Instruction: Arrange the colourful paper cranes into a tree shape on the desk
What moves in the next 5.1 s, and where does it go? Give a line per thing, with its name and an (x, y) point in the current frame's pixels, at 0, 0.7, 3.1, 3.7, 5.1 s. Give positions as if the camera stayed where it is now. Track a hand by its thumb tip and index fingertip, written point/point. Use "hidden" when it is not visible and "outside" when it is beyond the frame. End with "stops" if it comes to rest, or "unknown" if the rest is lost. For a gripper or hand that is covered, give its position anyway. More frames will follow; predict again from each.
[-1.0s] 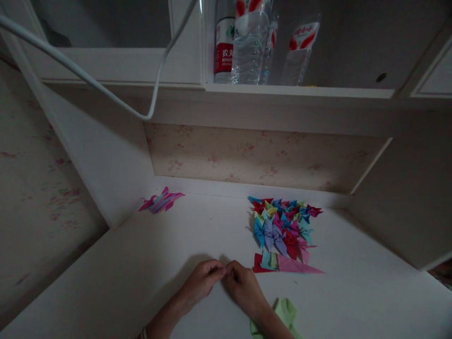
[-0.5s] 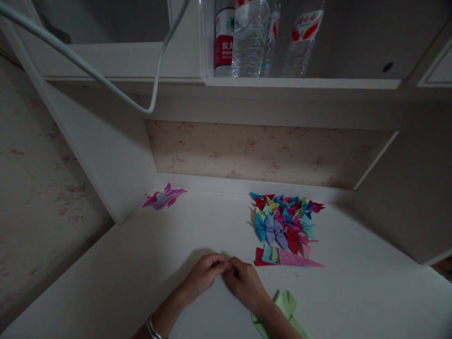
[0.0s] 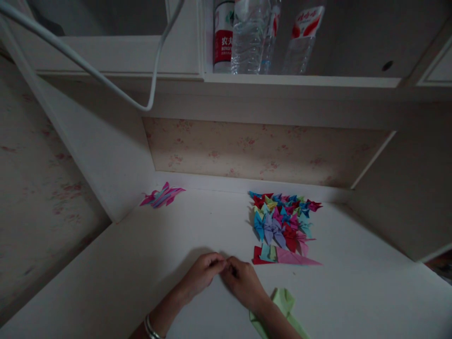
right hand: (225, 267)/(225, 275) (226, 268)/(226, 276) (230, 252)/(230, 262) (242, 248)/(232, 251) (233, 254)/(227, 259)

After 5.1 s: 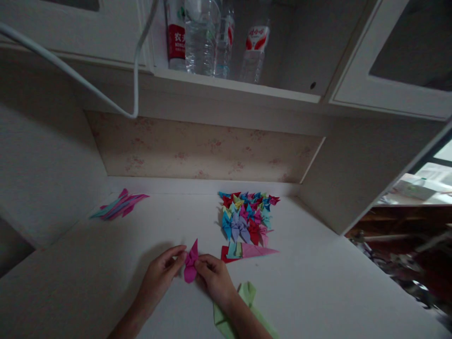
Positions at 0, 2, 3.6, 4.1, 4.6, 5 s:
magenta paper crane: (191, 264) (270, 237) stops
light blue folded paper triangle: (109, 209) (109, 209) (100, 209) (98, 216) (101, 231) (140, 236)
left hand: (186, 254)/(186, 249) (268, 221)/(265, 228) unknown

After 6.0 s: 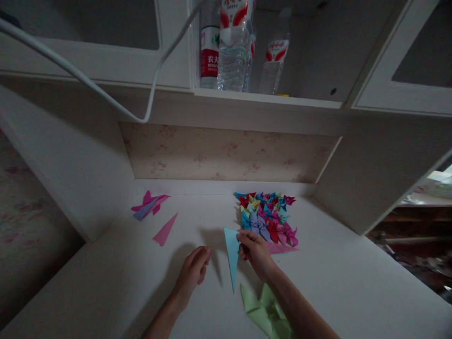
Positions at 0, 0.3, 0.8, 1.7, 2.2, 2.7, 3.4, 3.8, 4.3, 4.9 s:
light blue folded paper triangle: (232, 252) (241, 265) (236, 264) (239, 251) (234, 241) (247, 262) (291, 233) (298, 255) (296, 254) (281, 251)
left hand: (210, 248)/(211, 257) (238, 255)/(237, 262) (226, 275)/(229, 263) (225, 252)/(223, 249) (228, 255)/(222, 256) (234, 268)/(235, 263) (254, 259)/(260, 260) (270, 258)/(273, 257) (260, 259)/(268, 256) (243, 259)/(251, 257)
right hand: (238, 234)/(235, 236) (246, 243)/(243, 243) (247, 248)/(237, 247) (253, 243)/(256, 229) (242, 256)/(237, 257) (247, 247)/(243, 251) (303, 236)/(301, 231) (310, 255)/(305, 251) (308, 259)/(303, 257) (293, 249)/(296, 256)

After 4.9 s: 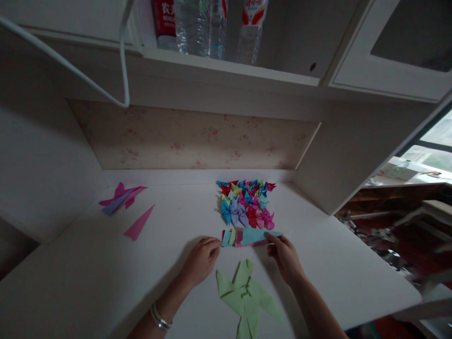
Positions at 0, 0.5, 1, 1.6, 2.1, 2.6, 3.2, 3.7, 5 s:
pink folded paper triangle: (138, 224) (138, 224) (138, 224) (138, 224) (138, 224) (138, 224) (128, 226) (161, 218) (216, 237)
left hand: (219, 248)/(227, 245) (217, 251)/(227, 248) (220, 254)/(231, 251) (224, 255)/(231, 247) (225, 254)/(230, 244) (166, 241)/(171, 247) (158, 238)/(163, 246) (159, 236)/(165, 239) (206, 242)/(209, 238)
right hand: (267, 233)/(270, 239) (262, 235)/(278, 227) (264, 239)/(261, 238) (258, 244)/(254, 241) (272, 245)/(271, 232) (214, 216)/(216, 202) (139, 224)/(137, 220) (169, 223)/(168, 228) (238, 231)/(238, 228)

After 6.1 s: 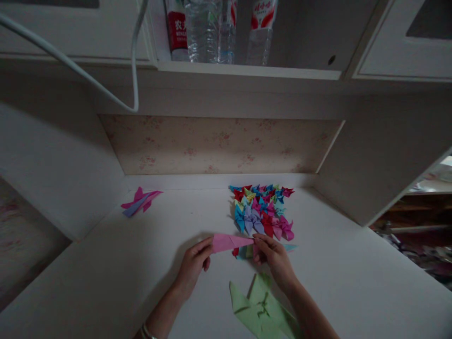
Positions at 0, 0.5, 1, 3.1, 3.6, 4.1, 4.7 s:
pink folded paper triangle: (228, 242) (237, 232) (280, 246) stops
lavender folded paper triangle: (134, 207) (134, 207) (134, 207) (182, 218) (194, 230) (198, 235) (192, 243)
left hand: (216, 246)/(217, 237) (214, 245)/(215, 236) (215, 248)/(218, 245) (179, 233)/(177, 231) (195, 241)/(191, 245) (201, 244)/(196, 253) (197, 250)/(199, 248)
right hand: (256, 238)/(252, 237) (260, 229)/(257, 230) (301, 241)/(300, 242) (307, 240)/(306, 241) unknown

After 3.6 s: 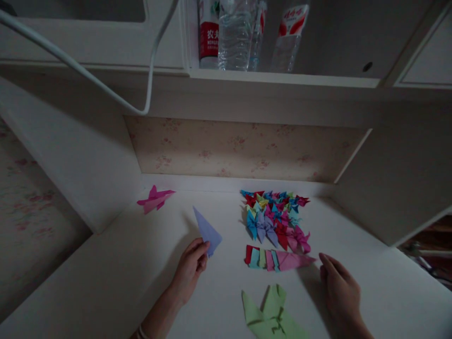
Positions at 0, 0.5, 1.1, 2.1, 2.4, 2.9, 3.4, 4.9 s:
lavender folded paper triangle: (208, 233) (212, 239) (207, 246) (235, 283) (234, 282) (251, 286) (301, 258) (297, 261)
left hand: (210, 245)/(205, 248) (216, 248)/(211, 258) (213, 254)/(214, 252) (234, 280)/(236, 275) (227, 266)/(230, 274) (240, 280)/(241, 287) (286, 251)/(288, 258) (226, 244)/(226, 247)

